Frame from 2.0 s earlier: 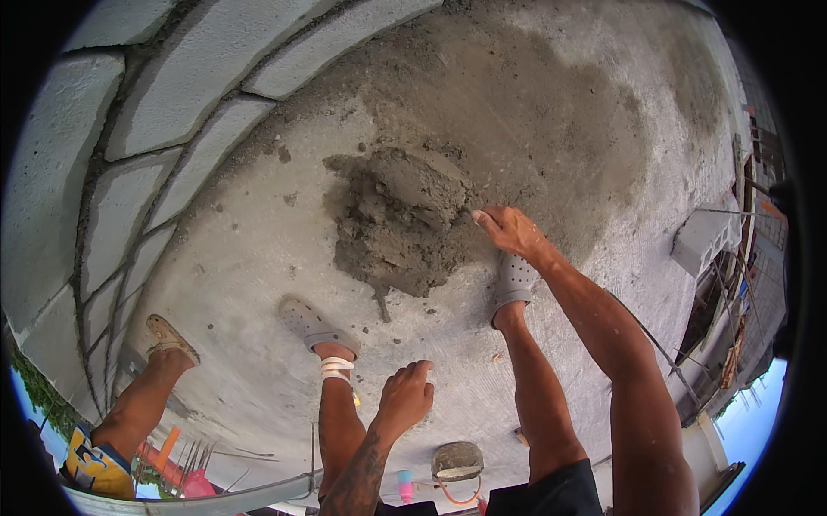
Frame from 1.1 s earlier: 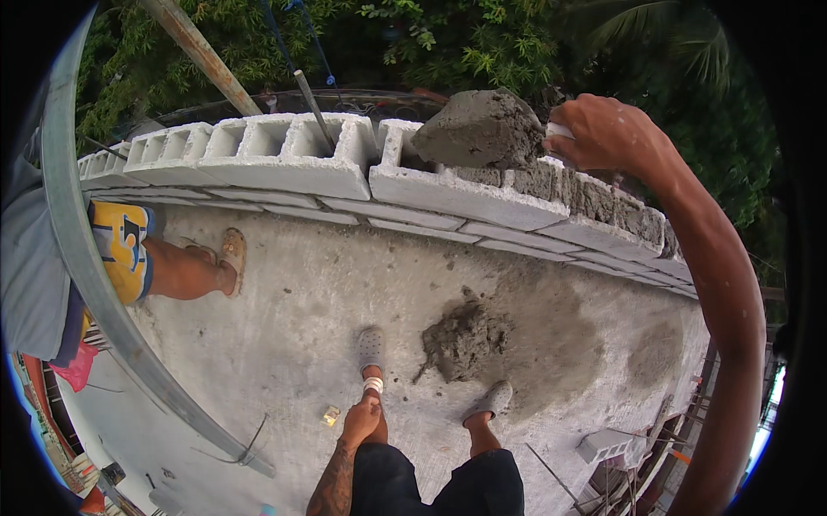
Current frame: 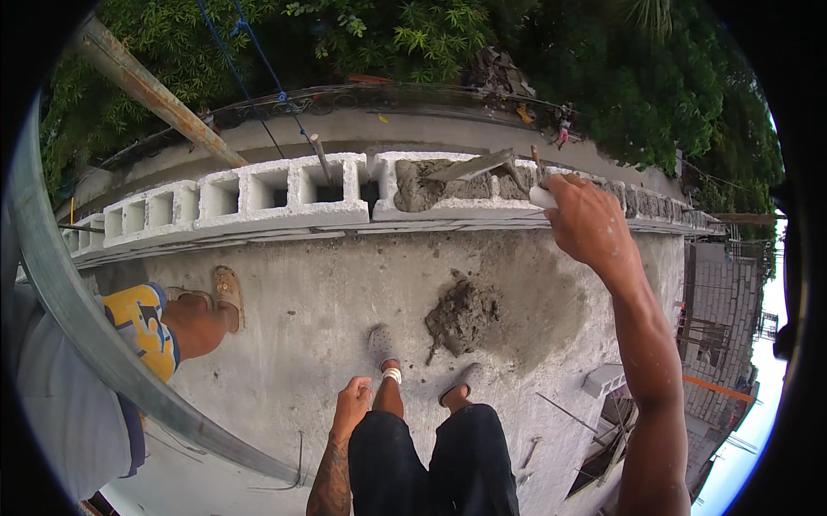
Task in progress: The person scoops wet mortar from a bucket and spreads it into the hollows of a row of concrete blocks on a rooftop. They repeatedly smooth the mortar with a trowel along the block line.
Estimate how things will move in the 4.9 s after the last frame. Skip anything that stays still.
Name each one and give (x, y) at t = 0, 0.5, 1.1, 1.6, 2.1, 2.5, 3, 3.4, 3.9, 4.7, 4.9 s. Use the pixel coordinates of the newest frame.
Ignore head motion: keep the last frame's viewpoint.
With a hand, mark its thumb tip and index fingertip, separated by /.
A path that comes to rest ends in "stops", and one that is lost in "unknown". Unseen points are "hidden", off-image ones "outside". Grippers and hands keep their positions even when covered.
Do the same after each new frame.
steel trowel with white handle: (498, 164) (474, 185) (532, 219) (472, 191) (446, 214) (465, 209) (402, 221) (474, 325) (468, 389) (488, 339) (477, 328)
left hand: (367, 387)/(368, 381) (355, 378)/(356, 371) (359, 390)/(358, 383) (368, 386)/(368, 379) (365, 389)/(365, 382) (365, 388)/(365, 381) (368, 396)/(367, 388) (395, 383)/(395, 381) (452, 413)/(447, 412) (454, 407)/(455, 402) (452, 410)/(453, 406)
right hand: (555, 206)/(552, 188) (462, 236)/(471, 226) (523, 261)/(531, 251) (493, 249)/(497, 217) (441, 252)/(442, 244) (437, 268)/(459, 236) (351, 266)/(378, 248) (480, 350)/(484, 350) (457, 402)/(454, 405) (470, 349)/(467, 356) (472, 344)/(465, 356)

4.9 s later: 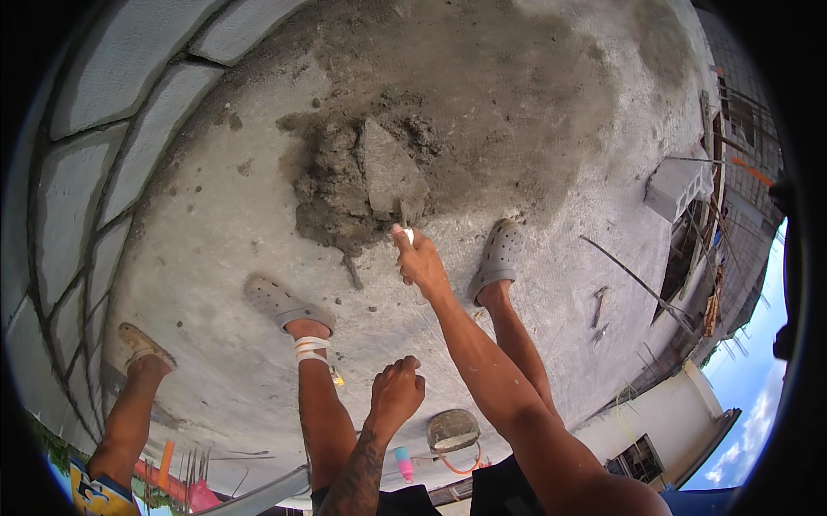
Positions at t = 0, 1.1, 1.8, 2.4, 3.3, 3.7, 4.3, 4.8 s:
steel trowel with white handle: (397, 193) (410, 195) (29, 256) hidden hidden hidden hidden hidden
left hand: (414, 378)/(414, 366) (405, 374)/(404, 362) (318, 383)/(313, 374) (267, 447)/(267, 441) (210, 478)/(216, 471) (163, 492)/(166, 484) (147, 506)/(148, 498) (125, 498)/(127, 490)
right hand: (397, 236)/(402, 258) (430, 234)/(435, 239) unknown

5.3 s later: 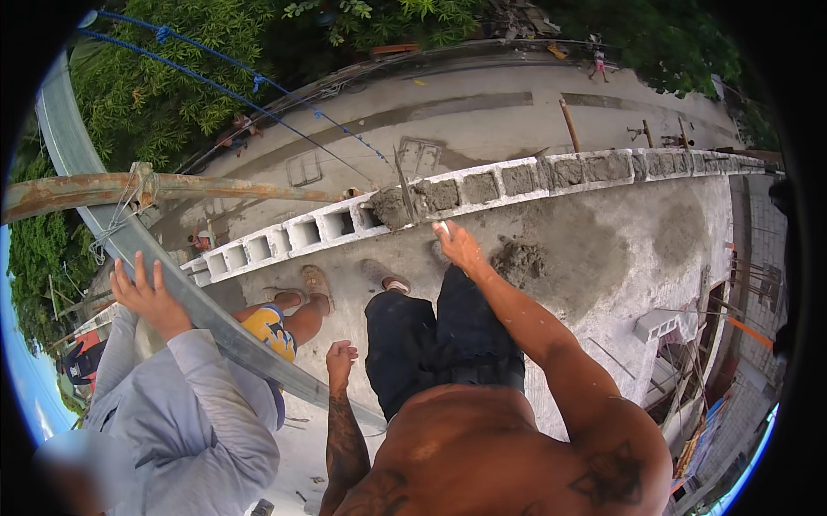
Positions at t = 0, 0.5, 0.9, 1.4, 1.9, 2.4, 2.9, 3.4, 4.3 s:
steel trowel with white handle: (411, 206) (411, 201) (409, 201) (413, 208) (423, 211) (432, 215) (433, 219) (414, 214) (397, 228)
left hand: (343, 346)/(348, 343) (347, 360)/(353, 356) (350, 361)/(357, 358) (349, 359)/(355, 356) (359, 358)/(365, 353) (359, 365)/(363, 358) (350, 369)/(355, 362) (350, 356)/(355, 351) (362, 370)/(368, 367)
right hand: (437, 226)/(446, 231) (434, 218)/(441, 223) (433, 218)/(442, 223) (435, 223)/(445, 240) (460, 218)/(467, 238) (457, 234)/(465, 245) (413, 255)/(427, 253) (423, 254)/(429, 242) (358, 254)/(372, 253)

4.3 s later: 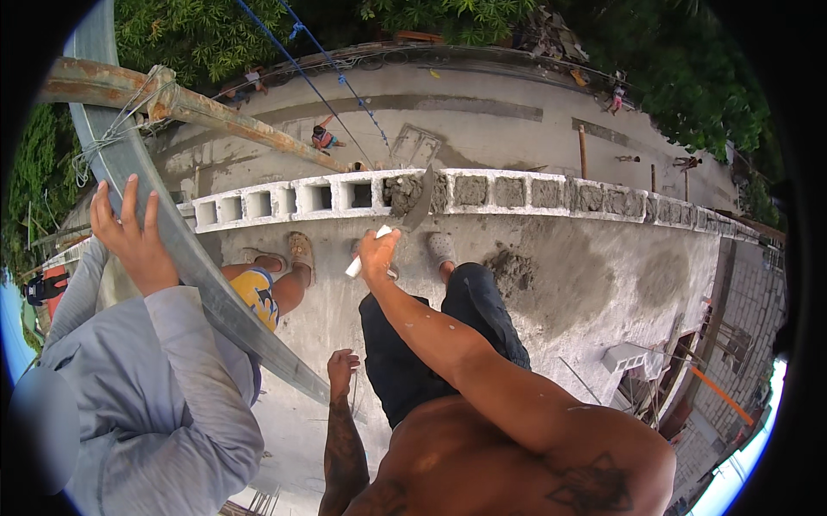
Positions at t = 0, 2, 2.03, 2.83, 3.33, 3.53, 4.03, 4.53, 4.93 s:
steel trowel with white handle: (416, 213) (421, 202) (430, 202) (459, 209) (555, 331) (529, 311) (464, 318) (509, 304) (510, 297)
left hand: (344, 353)/(350, 351) (359, 366)/(364, 363) (358, 367)/(363, 363) (344, 350)/(349, 350) (408, 350)/(409, 355) (441, 343)/(438, 345) (456, 347)/(453, 348) (468, 340)/(467, 341) (462, 345)/(462, 345)
right hand: (370, 231)/(384, 232) (443, 214)/(437, 224) (437, 217)/(431, 227) (442, 259)/(445, 260) (531, 344)/(529, 349) (509, 332)/(506, 337) (450, 323)/(447, 325) (498, 307)/(498, 311) (500, 311)/(493, 317)

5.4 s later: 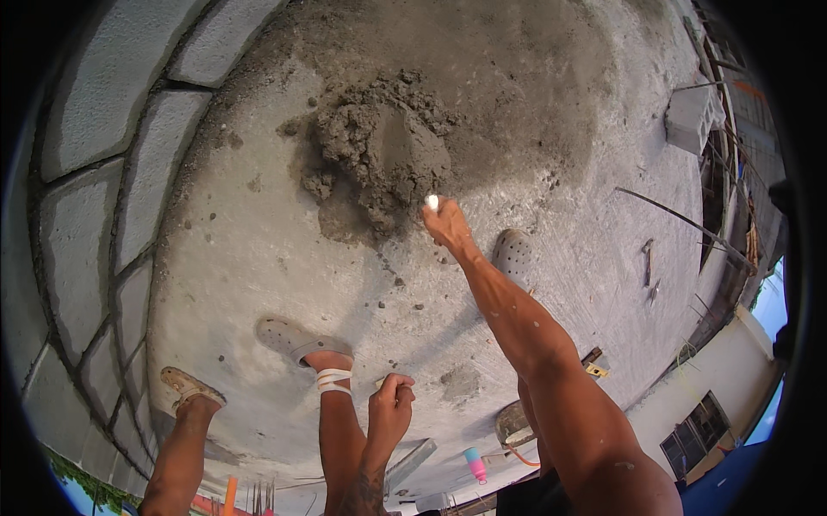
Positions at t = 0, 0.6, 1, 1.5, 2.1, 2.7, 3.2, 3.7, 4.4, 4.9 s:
steel trowel with white handle: (416, 174) (482, 234) (269, 442) hidden hidden hidden hidden hidden (72, 468) hidden
left hand: (404, 389)/(408, 384) (415, 390)/(410, 386) (341, 451)/(340, 446) (288, 471)/(291, 466) (279, 483)/(285, 479) (245, 498)/(253, 493) (222, 504)/(224, 497) (209, 494)/(211, 489) (213, 489)/(214, 484) (218, 490)/(220, 487)
right hand: (426, 214)/(430, 224) (522, 295)/(529, 292) (370, 515)/(380, 478) unknown

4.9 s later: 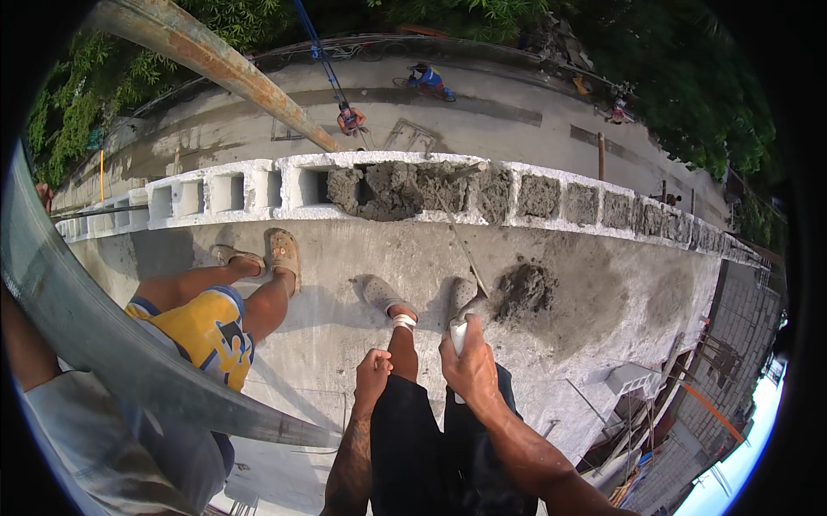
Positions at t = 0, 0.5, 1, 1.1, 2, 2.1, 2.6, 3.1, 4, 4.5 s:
steel trowel with white handle: (476, 277) (457, 214) (430, 201) (425, 203) (479, 233) (461, 225) (384, 217) (400, 227) (496, 317) (572, 299)
left hand: (385, 359)/(389, 358) (396, 361)/(399, 359) (399, 360)/(402, 357) (402, 360)/(404, 357) (394, 361)/(398, 360) (394, 359)/(398, 358) (398, 358)/(394, 352) (415, 364)/(413, 355) (420, 357)/(419, 360) (461, 383)/(454, 383)
right hand: (440, 331)/(459, 311) (453, 292)/(468, 272) (467, 253)/(473, 236) (474, 265)/(477, 242) (472, 295)/(480, 268) (432, 286)/(447, 265) (349, 276)/(368, 261) (364, 280)/(380, 265) (488, 352)/(493, 349) (556, 317)/(558, 318)

